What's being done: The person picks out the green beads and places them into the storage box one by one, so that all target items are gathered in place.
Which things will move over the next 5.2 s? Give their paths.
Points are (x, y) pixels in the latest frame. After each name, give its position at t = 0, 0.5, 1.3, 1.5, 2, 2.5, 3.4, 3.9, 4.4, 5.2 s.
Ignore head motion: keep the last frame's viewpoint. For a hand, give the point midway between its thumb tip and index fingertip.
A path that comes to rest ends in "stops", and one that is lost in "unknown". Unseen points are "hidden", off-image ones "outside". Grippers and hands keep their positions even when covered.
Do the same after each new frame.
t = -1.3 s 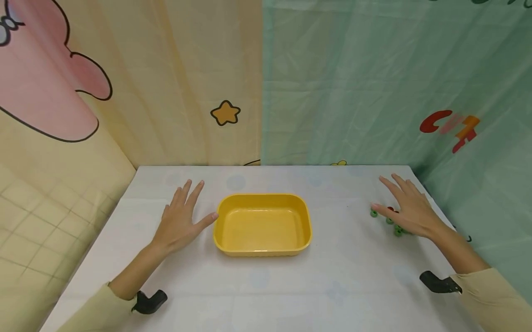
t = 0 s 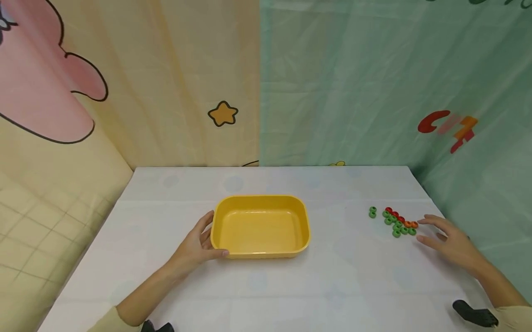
green bead: (412, 231) (412, 231) (415, 224) (409, 220) (392, 209) (373, 199) (338, 192) (315, 191) (294, 188) (256, 190)
right hand: (416, 231) (412, 234) (412, 226) (408, 221) (390, 212) (371, 202) (336, 196) (313, 195) (291, 192) (253, 194)

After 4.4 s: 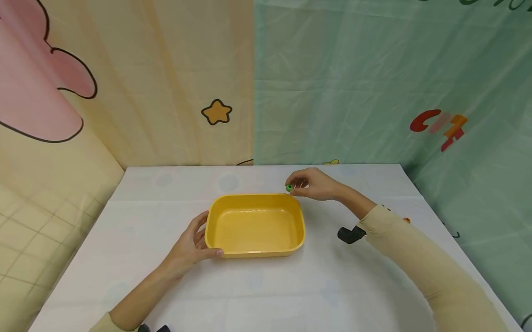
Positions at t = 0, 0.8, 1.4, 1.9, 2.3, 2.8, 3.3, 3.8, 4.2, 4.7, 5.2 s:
green bead: (289, 187) (251, 190) (234, 196) (223, 218) stops
right hand: (286, 191) (248, 193) (231, 198) (228, 198) (240, 197) (255, 194) (273, 195) (290, 193) (307, 192) (327, 195) (349, 200)

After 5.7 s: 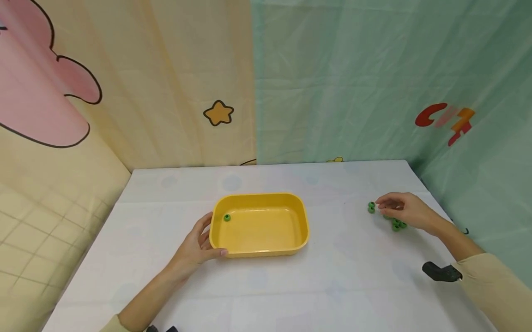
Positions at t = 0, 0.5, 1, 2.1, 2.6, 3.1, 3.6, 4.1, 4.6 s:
green bead: (403, 225) (403, 225) (403, 225) (401, 219) (384, 211) (362, 204) (340, 197) (321, 194) (301, 193)
right hand: (379, 209) (402, 219) (406, 230) (401, 223) (383, 213) (362, 207) (339, 201) (320, 197) (299, 197)

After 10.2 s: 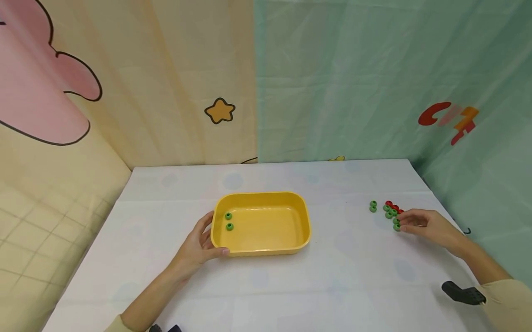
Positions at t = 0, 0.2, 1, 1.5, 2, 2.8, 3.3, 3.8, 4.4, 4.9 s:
green bead: (396, 227) (396, 227) (398, 226) (387, 218) (368, 207) (345, 193) (324, 188) (298, 184) (268, 185) (244, 194)
right hand: (399, 226) (403, 229) (397, 230) (387, 222) (367, 210) (343, 196) (323, 191) (296, 188) (266, 190) (242, 198)

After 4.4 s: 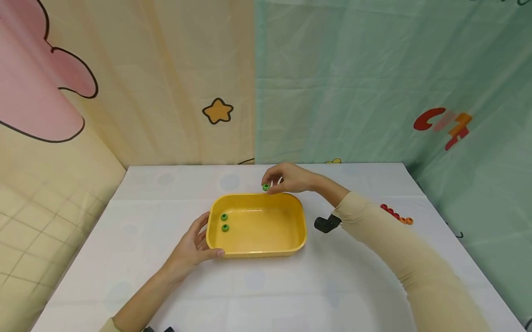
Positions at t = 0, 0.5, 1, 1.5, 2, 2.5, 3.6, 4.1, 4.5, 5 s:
green bead: (266, 186) (241, 195) (231, 206) (240, 213) stops
right hand: (263, 191) (238, 199) (227, 202) (236, 200) (249, 198) (264, 196) (299, 197) (324, 202) (341, 204) (366, 212)

